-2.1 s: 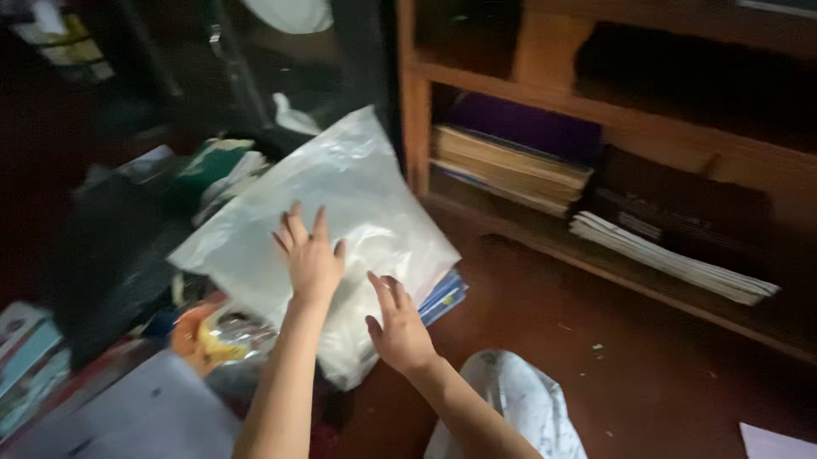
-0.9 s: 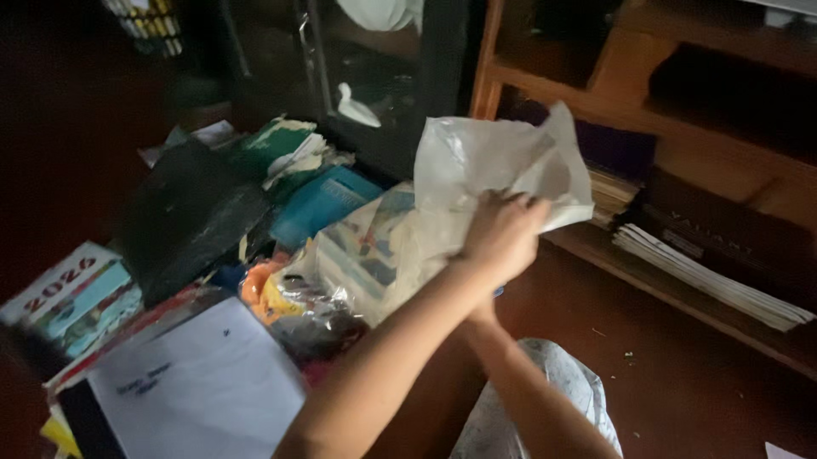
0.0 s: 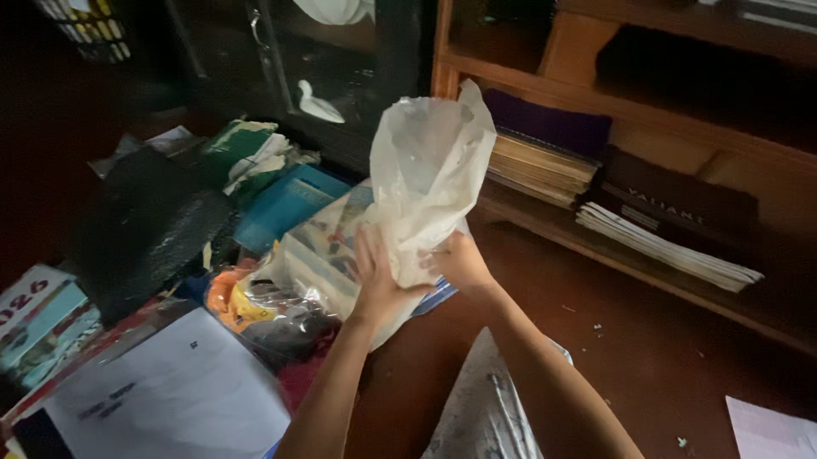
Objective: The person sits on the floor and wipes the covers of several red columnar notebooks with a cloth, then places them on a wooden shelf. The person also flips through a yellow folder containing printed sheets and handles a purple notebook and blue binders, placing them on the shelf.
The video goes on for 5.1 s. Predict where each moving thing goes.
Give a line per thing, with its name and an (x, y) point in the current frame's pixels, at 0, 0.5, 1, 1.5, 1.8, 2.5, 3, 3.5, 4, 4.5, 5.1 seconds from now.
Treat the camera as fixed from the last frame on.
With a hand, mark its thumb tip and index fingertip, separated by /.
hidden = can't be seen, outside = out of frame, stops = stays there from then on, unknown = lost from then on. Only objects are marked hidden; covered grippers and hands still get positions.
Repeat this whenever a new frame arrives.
translucent white plastic bag: (406, 210) (404, 227) (379, 217) (369, 181) (368, 183) (382, 232) (563, 259) (498, 232) (489, 240) hidden hidden
blue folder labeled Population Management Program: (434, 295) (434, 295) (434, 295) (400, 301) (402, 301) (556, 290) outside outside outside outside outside
stack of blue folders: (439, 301) (439, 301) (439, 301) (416, 310) (423, 310) (587, 304) outside outside outside outside outside
left hand: (433, 289)/(378, 223) (427, 274)/(424, 266) (364, 226)/(355, 219) (344, 188)/(339, 180) (346, 184)/(342, 178) (374, 244)/(342, 230) (669, 369)/(648, 309) (526, 271)/(528, 238) (559, 275)/(558, 255) (652, 450)/(643, 395) outside/(666, 428)
right hand: (431, 257)/(422, 245) (429, 263)/(429, 234) (467, 280)/(455, 273) (428, 300)/(433, 304) (420, 293)/(437, 300) (607, 289)/(611, 282) outside outside outside outside outside

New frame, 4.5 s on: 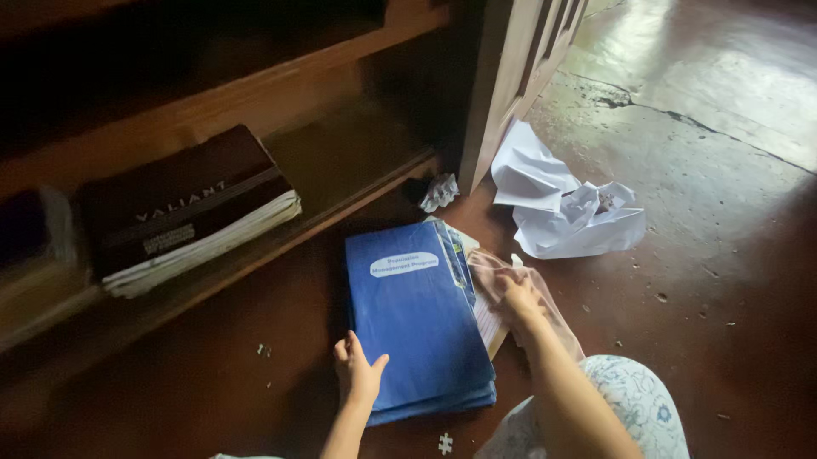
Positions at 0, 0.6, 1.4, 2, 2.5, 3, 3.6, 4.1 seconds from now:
blue folder labeled Population Management Program: (415, 312) (428, 312) (420, 331) (438, 324) (444, 322) (447, 320) (431, 271) (424, 330)
pinkish-beige cloth: (526, 296) (502, 301) (463, 279) (389, 282) (417, 320) (448, 353) (524, 290) (426, 308)
left hand: (386, 357)/(348, 332) (403, 354)/(377, 335) (400, 373)/(382, 348) (411, 372)/(387, 349) (407, 367)/(389, 339) (412, 359)/(400, 333) (381, 324)/(372, 301) (376, 324)/(385, 308)
right hand: (495, 297)/(499, 275) (493, 272)/(494, 265) (440, 293)/(437, 259) (397, 288)/(394, 255) (411, 327)/(404, 303) (424, 356)/(421, 328) (515, 255)/(478, 249) (414, 310)/(402, 290)

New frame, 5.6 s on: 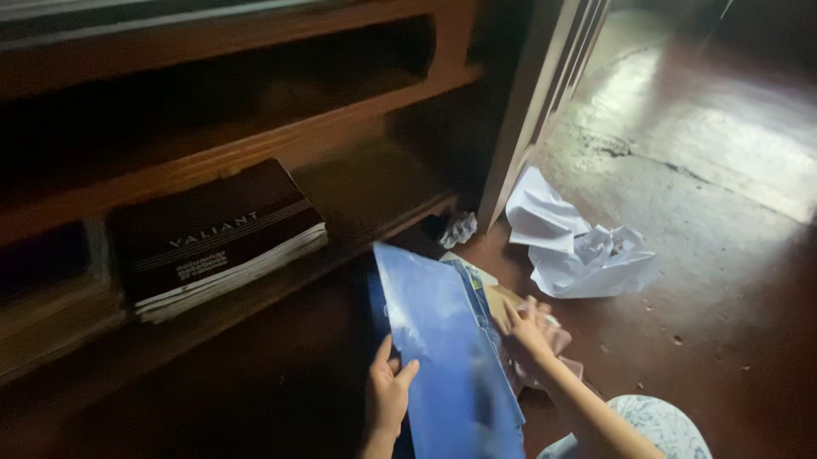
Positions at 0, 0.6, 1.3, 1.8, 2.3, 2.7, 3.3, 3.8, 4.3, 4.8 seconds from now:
blue folder labeled Population Management Program: (444, 357) (470, 333) (451, 337) (462, 357) (419, 317) (378, 302) (295, 298) outside outside outside
purple spiral notebook: (43, 259) (43, 259) (43, 259) (43, 259) (43, 259) (43, 259) (43, 259) (43, 259) (43, 259) outside
left hand: (419, 361)/(404, 327) (393, 354)/(371, 336) (384, 352)/(390, 357) (389, 358)/(390, 363) (379, 347)/(371, 340) (378, 345)/(350, 357) (294, 341)/(268, 351) (90, 447)/outside outside outside
right hand: (494, 322)/(498, 302) (502, 313)/(501, 311) (487, 320)/(488, 323) (484, 330)/(485, 329) (481, 322)/(473, 309) (475, 317)/(470, 302) (401, 326)/(393, 312) (222, 297)/(212, 279) (113, 283)/(90, 270) (107, 276)/(122, 274)

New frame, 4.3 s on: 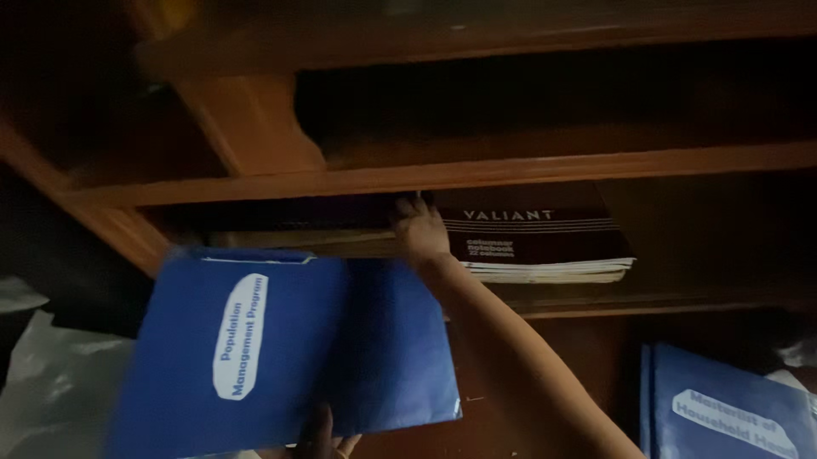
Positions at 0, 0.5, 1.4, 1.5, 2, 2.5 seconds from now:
blue folder labeled Population Management Program: (287, 351) (296, 347) (379, 335) (416, 339) outside (696, 456)
purple spiral notebook: (306, 214) (308, 216) (504, 276) (585, 309) outside outside
left hand: (333, 391)/(299, 396) (340, 394)/(304, 398) (394, 387)/(354, 378) (430, 388)/(383, 371) outside/(635, 439) outside/(631, 440)
right hand: (404, 233)/(391, 215) (398, 223)/(404, 224) (564, 318)/(562, 286) (621, 355)/(620, 321) outside outside

